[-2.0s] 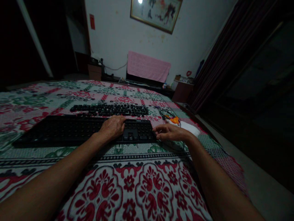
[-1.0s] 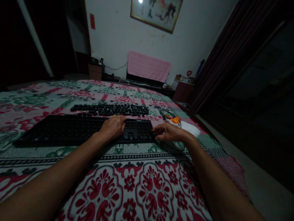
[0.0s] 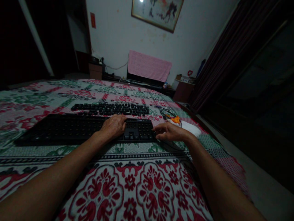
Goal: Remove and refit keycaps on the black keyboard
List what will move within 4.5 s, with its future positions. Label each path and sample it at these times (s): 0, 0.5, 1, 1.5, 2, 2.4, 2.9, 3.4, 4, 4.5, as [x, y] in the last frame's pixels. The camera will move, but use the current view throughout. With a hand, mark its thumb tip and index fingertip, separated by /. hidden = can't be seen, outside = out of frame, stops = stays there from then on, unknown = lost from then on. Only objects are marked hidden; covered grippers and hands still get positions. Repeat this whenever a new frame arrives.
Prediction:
right hand: [158, 138]/[152, 132] [157, 138]/[152, 132] [157, 138]/[152, 132] [157, 139]/[152, 133] [156, 138]/[151, 133] [156, 136]/[152, 133] [156, 136]/[155, 134] [155, 136]/[154, 134] [159, 139]/[154, 134] [153, 128]/[156, 134]

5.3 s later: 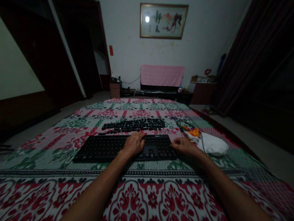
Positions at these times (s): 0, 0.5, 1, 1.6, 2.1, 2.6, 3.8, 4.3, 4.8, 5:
black keycap: hidden hidden hidden [160, 127] [161, 127] [169, 131] [170, 148] stops
left hand: [143, 140]/[145, 135] [139, 138]/[139, 135] stops
right hand: [172, 145]/[174, 149] [174, 145]/[176, 147] [170, 131]/[168, 131] [162, 130]/[160, 126] [161, 130]/[160, 128] [169, 133]/[167, 131] [173, 151]/[170, 149] stops

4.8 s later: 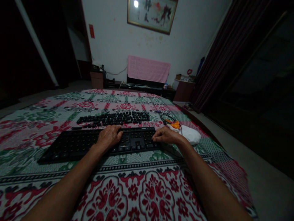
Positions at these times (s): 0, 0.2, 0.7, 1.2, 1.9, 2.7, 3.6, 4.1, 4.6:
black keycap: hidden hidden hidden hidden [141, 121] [140, 122] [152, 136] [150, 140] [150, 140]
right hand: [154, 141]/[152, 140] [155, 141]/[152, 140] [155, 139]/[153, 139] [153, 129]/[151, 129] [142, 123]/[140, 120] [142, 123]/[141, 123] [154, 139]/[152, 138] [154, 143]/[151, 141] [153, 143]/[150, 142]

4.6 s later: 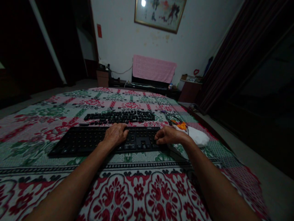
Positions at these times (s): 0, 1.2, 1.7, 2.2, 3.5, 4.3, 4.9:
right hand: [159, 143]/[156, 142] [158, 143]/[155, 140] [158, 142]/[156, 143] [160, 142]/[158, 144] [157, 141]/[158, 143] [149, 123]/[146, 123] [143, 122]/[142, 120]

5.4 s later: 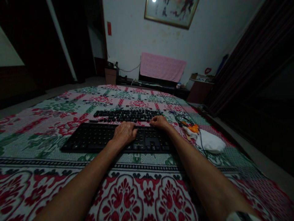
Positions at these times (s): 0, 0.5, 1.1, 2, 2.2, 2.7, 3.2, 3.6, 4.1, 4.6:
black keycap: [151, 121] [151, 122] [152, 121] [162, 142] stops
right hand: [151, 123]/[151, 123] [151, 124]/[151, 123] [153, 123]/[151, 121] [165, 145]/[160, 141] [165, 145]/[160, 141] [165, 145]/[160, 142] [164, 143]/[161, 142] stops

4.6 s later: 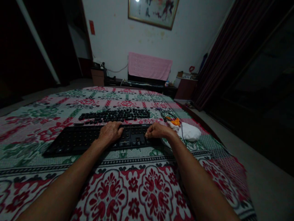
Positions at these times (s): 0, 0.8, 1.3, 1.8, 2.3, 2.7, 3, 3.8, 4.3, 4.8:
black keycap: hidden hidden hidden hidden hidden [135, 118] [134, 118] [144, 123] [137, 136] [137, 137]
right hand: [148, 137]/[147, 138] [148, 136]/[147, 137] [148, 138]/[148, 138] [147, 129]/[145, 131] [139, 119]/[134, 116] [138, 119]/[135, 119] [136, 119]/[134, 118] [145, 126]/[142, 121] [142, 138]/[136, 137] [141, 140]/[136, 138]

